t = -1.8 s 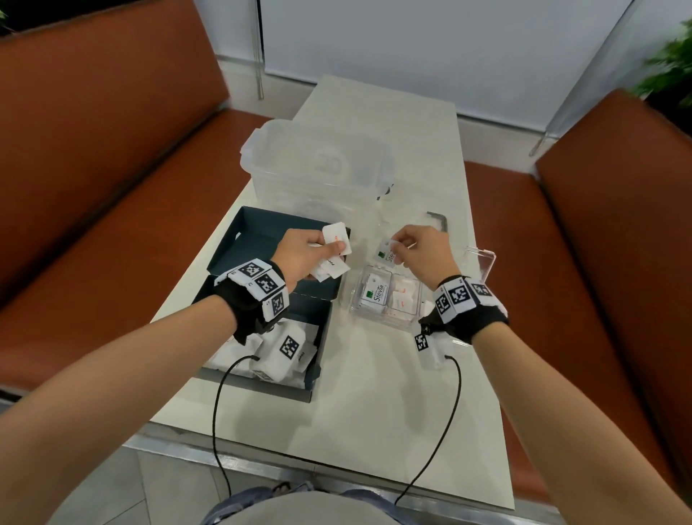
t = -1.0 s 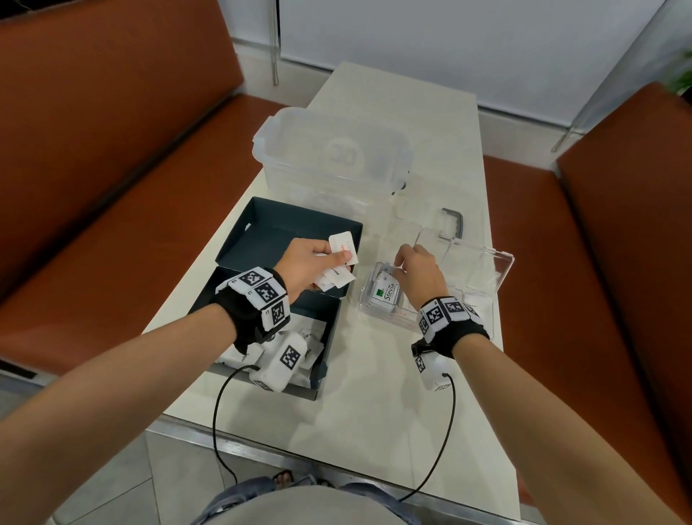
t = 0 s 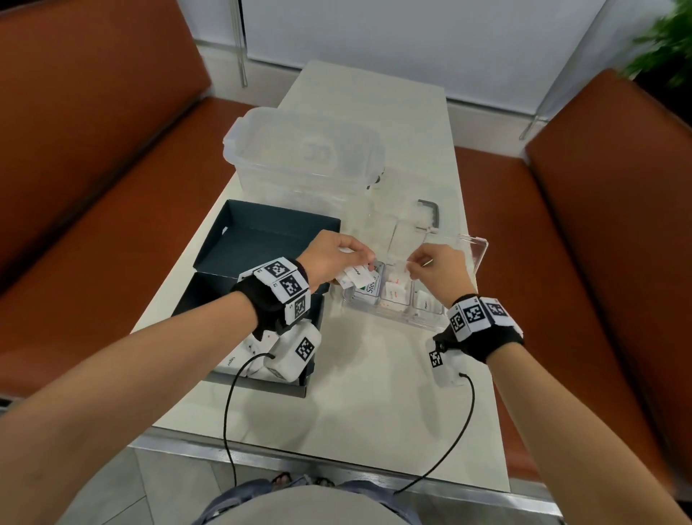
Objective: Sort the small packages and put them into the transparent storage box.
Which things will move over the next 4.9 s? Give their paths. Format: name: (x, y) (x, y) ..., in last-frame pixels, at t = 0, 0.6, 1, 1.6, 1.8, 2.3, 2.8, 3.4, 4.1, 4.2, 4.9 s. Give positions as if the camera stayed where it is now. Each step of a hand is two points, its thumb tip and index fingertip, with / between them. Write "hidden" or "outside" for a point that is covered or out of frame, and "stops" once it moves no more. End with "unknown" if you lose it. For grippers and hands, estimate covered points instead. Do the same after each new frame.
first bunch of small white packets: (356, 277) (346, 280) (346, 283) (345, 285) (344, 282) (366, 273) (389, 265) (370, 275) (379, 276) (380, 275) (382, 270)
white packet with red print: (398, 275) (395, 290) stops
white packet with dark print: hidden hidden hidden hidden hidden (382, 265) (434, 238) (426, 299) stops
white packet with dark print: hidden hidden hidden hidden hidden hidden hidden hidden (386, 271) (392, 268) (434, 267)
left hand: (373, 255)/(371, 259) (361, 259)/(361, 264) (363, 261)/(362, 267) (362, 263)/(361, 269) (356, 255)/(360, 267) (380, 258)/(383, 255) (410, 259)/(407, 251) (387, 267)/(385, 260) (393, 251)/(393, 256) (394, 248)/(398, 254) (392, 276)/(393, 256)
right hand: (412, 263)/(409, 265) (407, 275)/(398, 279) (386, 281)/(388, 277) (390, 280)/(385, 280) (396, 271)/(391, 272) (380, 263)/(389, 258) (433, 250)/(437, 245) (439, 286)/(420, 291) (383, 260)/(394, 252) (382, 266)/(395, 251) (443, 255)/(440, 253)

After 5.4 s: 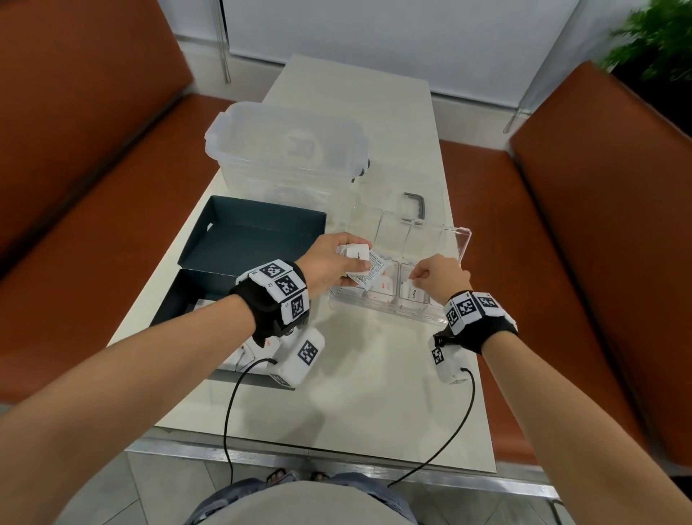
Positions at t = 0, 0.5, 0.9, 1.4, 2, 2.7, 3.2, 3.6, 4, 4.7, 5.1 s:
first bunch of small white packets: (362, 265) (365, 266) (371, 267) (367, 267) (364, 271) (344, 251) (339, 239) (325, 246) (320, 249) (342, 241) (359, 246)
white packet with dark print: (357, 252) (360, 254) (379, 262) (421, 271) (410, 288) (410, 293) hidden hidden hidden hidden hidden
white Stevia packet with green logo: hidden hidden hidden hidden hidden (375, 225) (360, 240) (358, 251) (355, 275) stops
left hand: (370, 269)/(371, 249) (374, 272)/(372, 250) (391, 282)/(386, 257) (377, 279)/(377, 256) (373, 279)/(372, 259) (355, 223)/(356, 237) (360, 249)/(354, 242) (339, 252)/(338, 246) (334, 253)/(333, 246) (346, 257)/(341, 223) (357, 236)/(354, 243)
right hand: (420, 278)/(411, 279) (415, 258)/(409, 260) (379, 258)/(384, 248) (425, 254)/(419, 254) (414, 281)/(406, 281) (389, 228)/(390, 223) (361, 231)/(360, 228) (370, 237)/(368, 239) (364, 246)/(365, 249) (351, 238)/(350, 234) (368, 248)/(367, 239)

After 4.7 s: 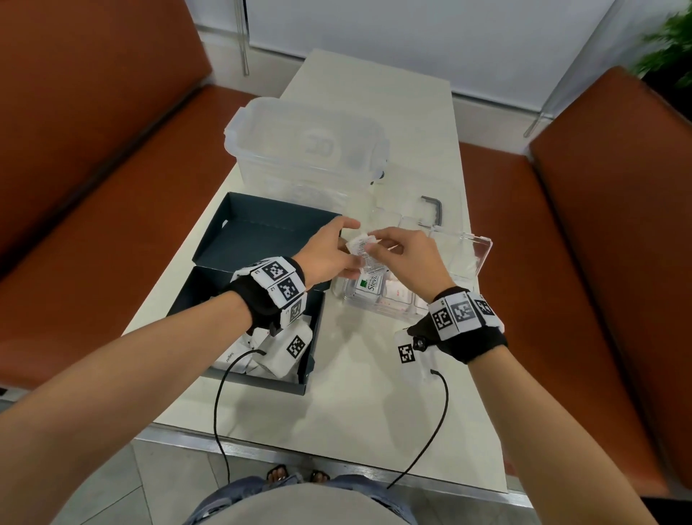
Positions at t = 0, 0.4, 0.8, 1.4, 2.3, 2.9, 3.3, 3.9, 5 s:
first bunch of small white packets: (360, 246) (377, 252) (380, 251) hidden hidden hidden hidden hidden hidden
white Stevia packet with green logo: hidden hidden (382, 238) (372, 276) (373, 276) (377, 282) (376, 281) (369, 279) (369, 279)
white packet with red print: hidden hidden (381, 264) (418, 274) (419, 279) (399, 287) stops
left hand: (363, 263)/(359, 227) (376, 242)/(372, 249) (378, 260)/(368, 241) (366, 273)/(360, 271) (369, 282)/(357, 268) (377, 264)/(379, 270) (373, 264)/(375, 272) (360, 269)/(364, 273) (240, 367)/(261, 301)
right hand: (369, 244)/(368, 240) (386, 254)/(386, 246) (390, 245)/(394, 236) (424, 262)/(424, 257) (433, 268)/(424, 263) (411, 274)/(403, 274) (410, 282)/(400, 279) (394, 277)/(399, 279) (294, 356)/(279, 325)

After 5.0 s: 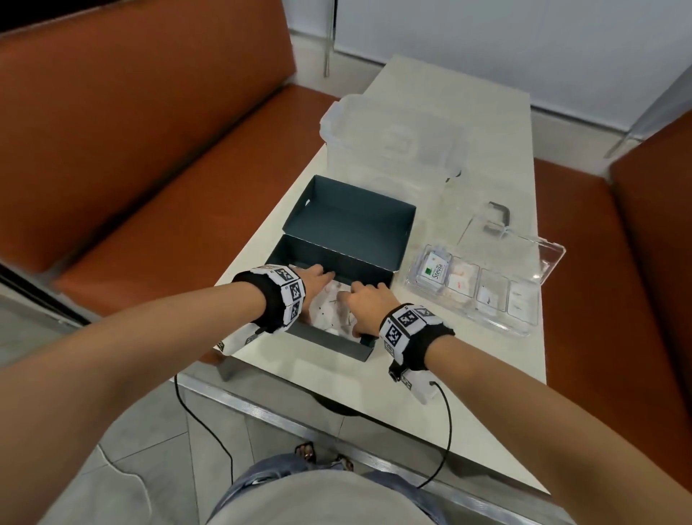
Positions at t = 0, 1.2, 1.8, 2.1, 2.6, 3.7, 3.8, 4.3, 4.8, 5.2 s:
second bunch of small white packets: (328, 306) (320, 260) (375, 248) (389, 247) (428, 228) (465, 250) (464, 250) (461, 251) (456, 255) (462, 249)
white packet with dark print: hidden hidden hidden (427, 264) (468, 231) (489, 295) (488, 295) (496, 294) stops
white packet with dark print: hidden hidden hidden hidden hidden hidden hidden hidden (482, 253) (495, 249)
left hand: (308, 328)/(330, 275) (327, 259)/(317, 250) (371, 212)/(394, 233) (398, 248)/(402, 233) (450, 235)/(447, 221) (484, 256)/(481, 244) (483, 256)/(480, 243) (482, 257)/(477, 243) (473, 258)/(476, 247) (485, 246)/(481, 241)
right hand: (356, 327)/(345, 298) (356, 271)/(360, 275) (385, 228)/(388, 225) (420, 236)/(411, 231) (474, 221)/(471, 215) (508, 283)/(499, 287) (505, 285)/(498, 289) (506, 245)/(499, 247) (492, 254)/(493, 252) (509, 245)/(507, 241)

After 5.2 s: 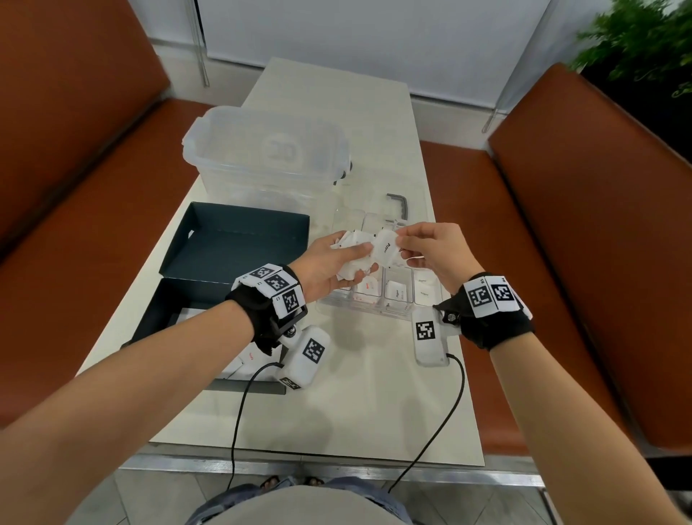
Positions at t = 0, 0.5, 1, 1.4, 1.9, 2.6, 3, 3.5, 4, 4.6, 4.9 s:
second bunch of small white packets: (355, 253) (360, 256) (363, 261) (356, 262) (354, 260) (352, 269) (349, 269) (341, 261) (355, 254) (347, 262) (347, 262)
white packet with dark print: (385, 247) (397, 251) (401, 252) (398, 285) (394, 288) (397, 292) (397, 292) (397, 292) (397, 292) hidden hidden
white packet with dark print: hidden hidden hidden hidden hidden (364, 264) (385, 262) (376, 267) (396, 254) (397, 285) (394, 287)
left hand: (373, 248)/(370, 241) (378, 256)/(372, 243) (382, 261)/(379, 248) (372, 260)/(369, 250) (369, 259)/(367, 248) (356, 252)/(367, 253) (354, 271)/(360, 259) (367, 264)/(365, 254) (380, 267)/(374, 253) (371, 270)/(364, 256) (370, 266)/(364, 254)
right hand: (397, 241)/(395, 236) (409, 244)/(406, 238) (412, 244)/(412, 243) (406, 274)/(402, 273) (408, 278)/(407, 277) (384, 250)/(383, 245) (384, 249)/(379, 244) (368, 257)/(372, 253) (397, 245)/(395, 242) (403, 273)/(401, 273) (408, 274)/(405, 276)

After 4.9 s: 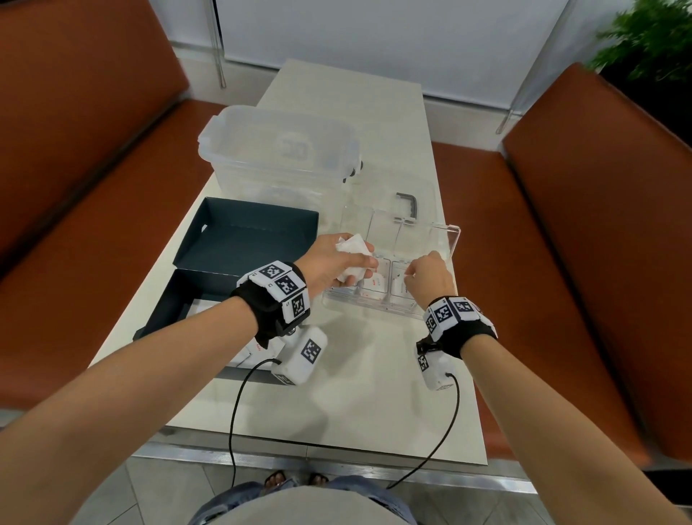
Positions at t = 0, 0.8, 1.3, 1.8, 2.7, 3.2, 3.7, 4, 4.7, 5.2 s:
second bunch of small white packets: (354, 257) (360, 263) (383, 253) (370, 260) (366, 257) (361, 255) (366, 260) (361, 262) stops
small white packet: hidden (372, 251) (443, 251) (433, 287) (432, 288) (433, 288) (434, 289) hidden hidden hidden
white packet with dark print: hidden hidden hidden hidden (370, 254) (377, 240) (407, 249) (408, 281) stops
left hand: (376, 261)/(371, 250) (366, 263)/(380, 250) (400, 248)/(399, 242) (385, 252)/(385, 246) (363, 264)/(376, 246) (381, 242)/(377, 243) (387, 255)/(383, 250) (381, 257)/(377, 253) (377, 259)/(373, 255) (373, 252)/(372, 253)
right hand: (415, 272)/(412, 273) (365, 257)/(371, 242) (454, 242)/(450, 239) (438, 274)/(430, 275) (436, 279)/(426, 280) (381, 253)/(389, 239) (424, 242)/(420, 238) (419, 266)/(410, 269) (396, 277)/(395, 271) (408, 281)/(400, 272)

